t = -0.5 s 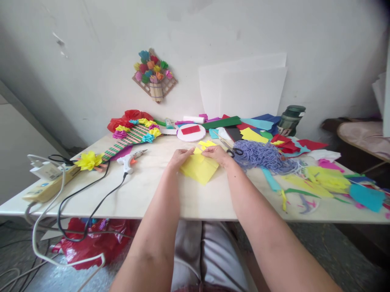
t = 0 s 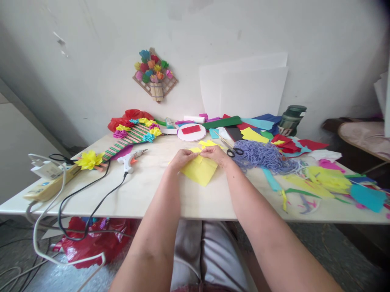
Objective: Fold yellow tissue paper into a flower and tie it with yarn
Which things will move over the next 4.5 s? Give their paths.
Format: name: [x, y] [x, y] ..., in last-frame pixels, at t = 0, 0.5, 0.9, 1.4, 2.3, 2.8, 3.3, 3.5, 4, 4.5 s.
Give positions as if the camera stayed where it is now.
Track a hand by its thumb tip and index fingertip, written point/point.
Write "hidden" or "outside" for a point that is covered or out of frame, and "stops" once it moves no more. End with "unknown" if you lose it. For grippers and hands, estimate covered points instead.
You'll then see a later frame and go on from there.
yellow tissue paper sheet: [200, 169] [200, 169] [200, 169] [200, 167] [200, 167] [200, 166] [199, 153] [199, 154] [199, 157] [199, 158]
left hand: [198, 156]/[195, 160] [199, 155]/[196, 159] [199, 155]/[197, 158] [199, 155]/[193, 158] [200, 154]/[197, 157] [199, 155]/[194, 159] [192, 146]/[189, 150] [194, 146]/[191, 150] [195, 146]/[188, 154] [183, 140]/[185, 153]
right hand: [201, 155]/[201, 155] [201, 152]/[202, 156] [200, 153]/[202, 155] [201, 151]/[204, 155] [201, 152]/[202, 154] [201, 151]/[203, 154] [205, 145]/[201, 145] [201, 150]/[198, 146] [200, 151]/[199, 147] [200, 155]/[199, 150]

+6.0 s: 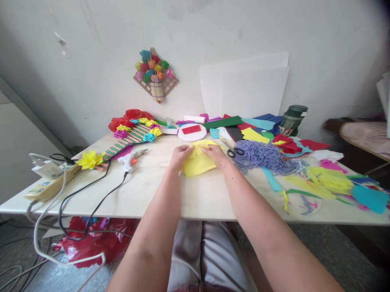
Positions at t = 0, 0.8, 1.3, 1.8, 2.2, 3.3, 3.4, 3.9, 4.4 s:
right hand: [201, 149]/[198, 148] [202, 148]/[200, 149] [202, 149]/[200, 149] [202, 148]/[199, 146] [203, 152]/[197, 147] [203, 155]/[195, 152] [203, 154]/[195, 152] [199, 150]/[198, 152] [199, 151]/[205, 155]

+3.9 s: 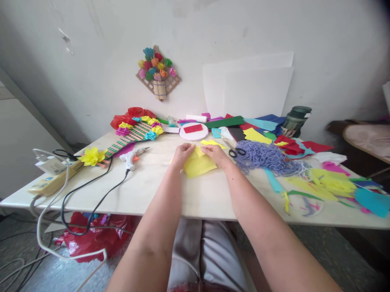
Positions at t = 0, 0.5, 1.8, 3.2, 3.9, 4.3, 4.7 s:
yellow tissue paper sheet: [199, 163] [199, 163] [201, 165] [199, 152] [200, 154] stops
right hand: [201, 149]/[199, 151] [201, 150]/[206, 154] [201, 150]/[205, 155] [205, 146]/[205, 147] [204, 147]/[207, 150] stops

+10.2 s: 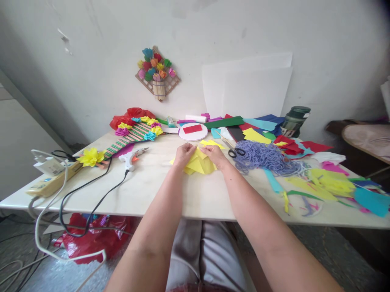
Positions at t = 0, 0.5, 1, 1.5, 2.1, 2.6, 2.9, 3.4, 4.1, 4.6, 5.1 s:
yellow tissue paper sheet: [199, 162] [198, 158] [197, 151] [196, 146] [197, 152] [200, 153] stops
left hand: [196, 147]/[193, 151] [195, 144]/[191, 149] [187, 140]/[185, 147] [184, 139]/[184, 144] [190, 143]/[191, 142] [193, 147]/[191, 148] [195, 150]/[192, 150] [193, 151]/[193, 149] [191, 149]/[193, 146] [192, 148]/[193, 148] [196, 148]/[195, 143]
right hand: [201, 149]/[202, 154] [203, 148]/[202, 151] [209, 141]/[204, 146] [201, 147]/[203, 149] [204, 151]/[207, 152] [206, 149]/[207, 150] [207, 149]/[208, 150] [208, 149]/[204, 146] [208, 150]/[204, 147] [204, 148]/[204, 148] [204, 149]/[203, 147]

